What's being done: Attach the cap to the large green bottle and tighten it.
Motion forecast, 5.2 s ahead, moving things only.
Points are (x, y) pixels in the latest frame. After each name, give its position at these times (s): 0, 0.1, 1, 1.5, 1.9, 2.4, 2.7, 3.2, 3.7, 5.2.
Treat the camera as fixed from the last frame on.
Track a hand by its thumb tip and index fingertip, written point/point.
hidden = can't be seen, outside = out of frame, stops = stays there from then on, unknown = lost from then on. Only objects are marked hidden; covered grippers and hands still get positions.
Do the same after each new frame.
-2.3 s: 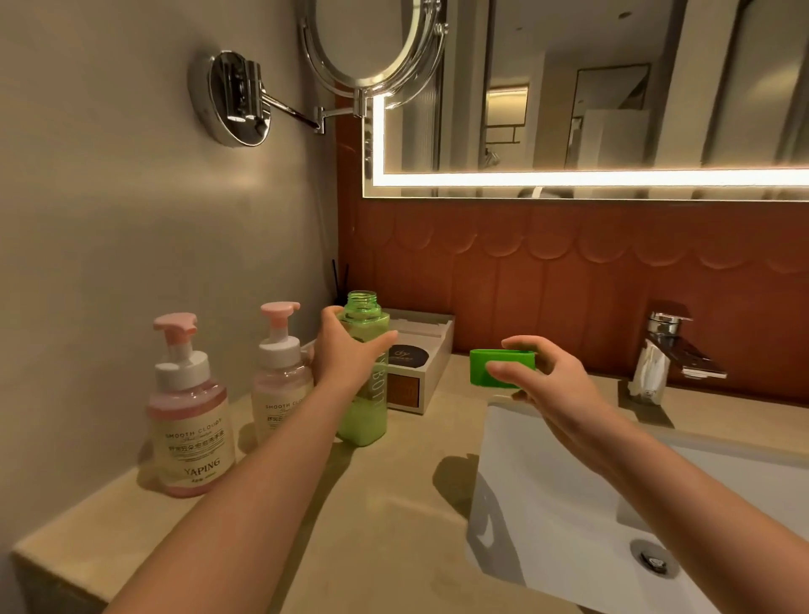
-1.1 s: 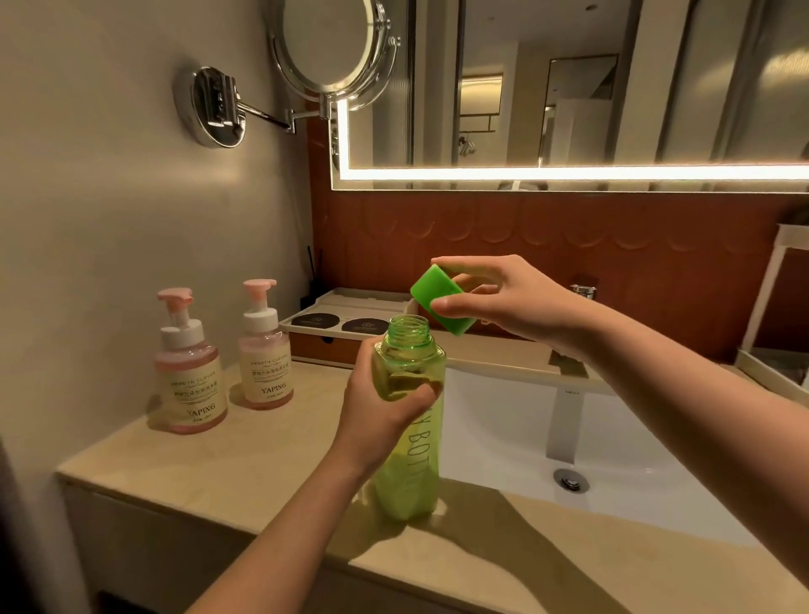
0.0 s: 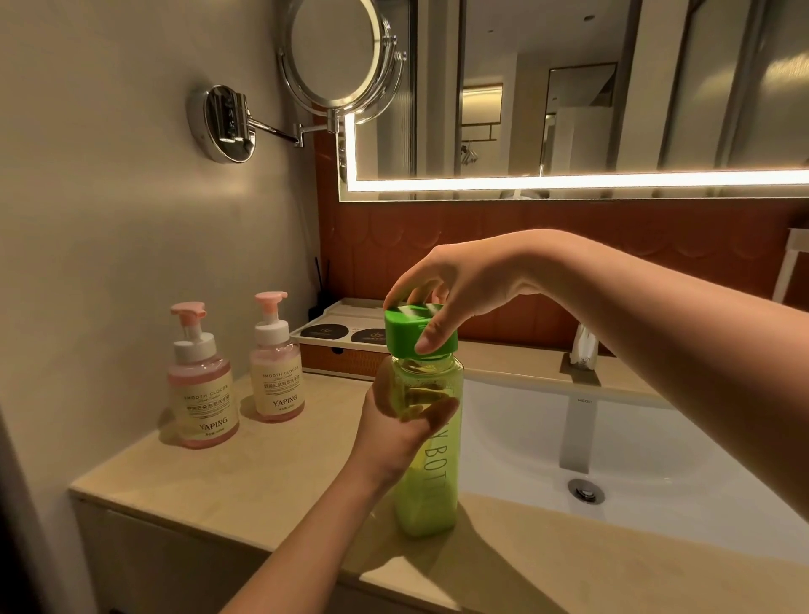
large translucent green bottle: (426, 443) (426, 444) (429, 449) (429, 449) (429, 451) (430, 450) (430, 451) (431, 453) (431, 453) (360, 369)
green square bottle cap: (421, 330) (422, 334) (427, 351) (427, 349) (423, 353) (428, 350) (424, 359) (430, 357) (430, 357) (355, 300)
left hand: (465, 409)/(436, 363) (464, 408)/(434, 364) (466, 415)/(431, 354) (469, 404)/(439, 363) (473, 411)/(435, 353) (477, 413)/(441, 357) (471, 404)/(440, 363) (470, 411)/(441, 364) (475, 406)/(441, 367) (384, 333)/(336, 312)
right hand: (407, 340)/(378, 306) (413, 345)/(381, 312) (351, 318)/(363, 297) (384, 339)/(437, 333) (360, 329)/(374, 275) (395, 353)/(397, 326) (364, 310)/(432, 330) (411, 333)/(385, 322) (372, 328)/(413, 317) (410, 354)/(412, 338)

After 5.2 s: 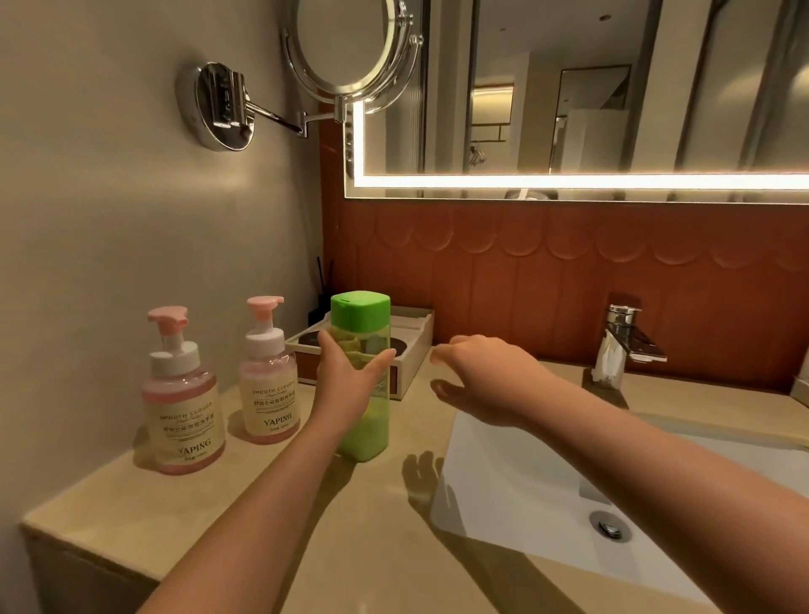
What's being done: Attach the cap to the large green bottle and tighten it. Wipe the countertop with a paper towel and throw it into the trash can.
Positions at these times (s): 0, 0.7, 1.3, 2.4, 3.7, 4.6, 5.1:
large translucent green bottle: (364, 390) (346, 368) stops
green square bottle cap: (360, 310) (342, 298) stops
left hand: (392, 346)/(337, 320) (382, 337)/(307, 308) (589, 461)/(597, 469) outside outside outside outside
right hand: (423, 374)/(424, 355) (488, 408)/(487, 391) (660, 499)/(651, 475) outside outside outside outside

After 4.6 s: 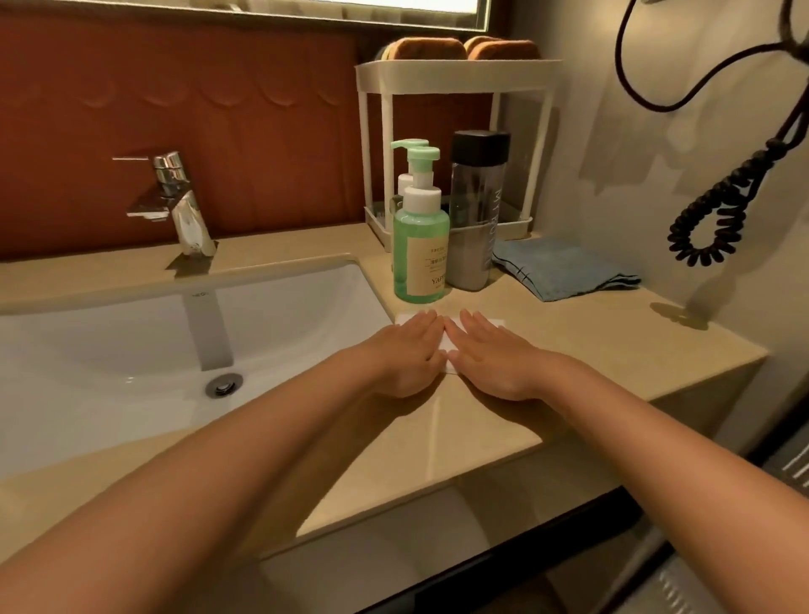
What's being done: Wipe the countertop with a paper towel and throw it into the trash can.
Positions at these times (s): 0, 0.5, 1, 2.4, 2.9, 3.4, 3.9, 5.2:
white paper towel: (447, 341) (274, 478) outside outside outside outside (325, 545) outside
left hand: (451, 349)/(445, 313) (289, 486)/(285, 410) outside outside outside outside/(15, 510) outside/(343, 458) outside
right hand: (444, 349)/(442, 313) (284, 488)/(280, 415) outside outside outside outside (371, 546)/(339, 448) outside

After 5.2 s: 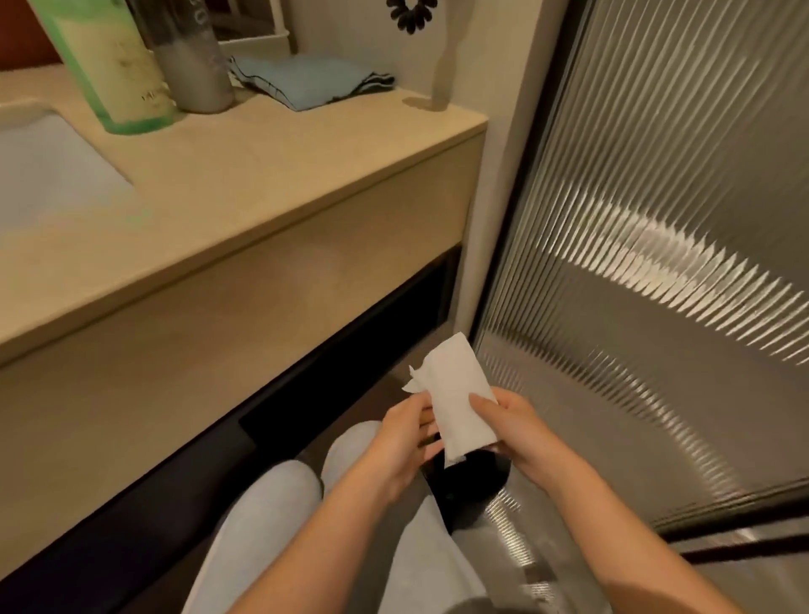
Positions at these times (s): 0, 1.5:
white paper towel: (453, 396) (433, 458)
left hand: (433, 396)/(454, 402) (411, 377)/(415, 390)
right hand: (469, 398)/(457, 395) (425, 363)/(417, 374)

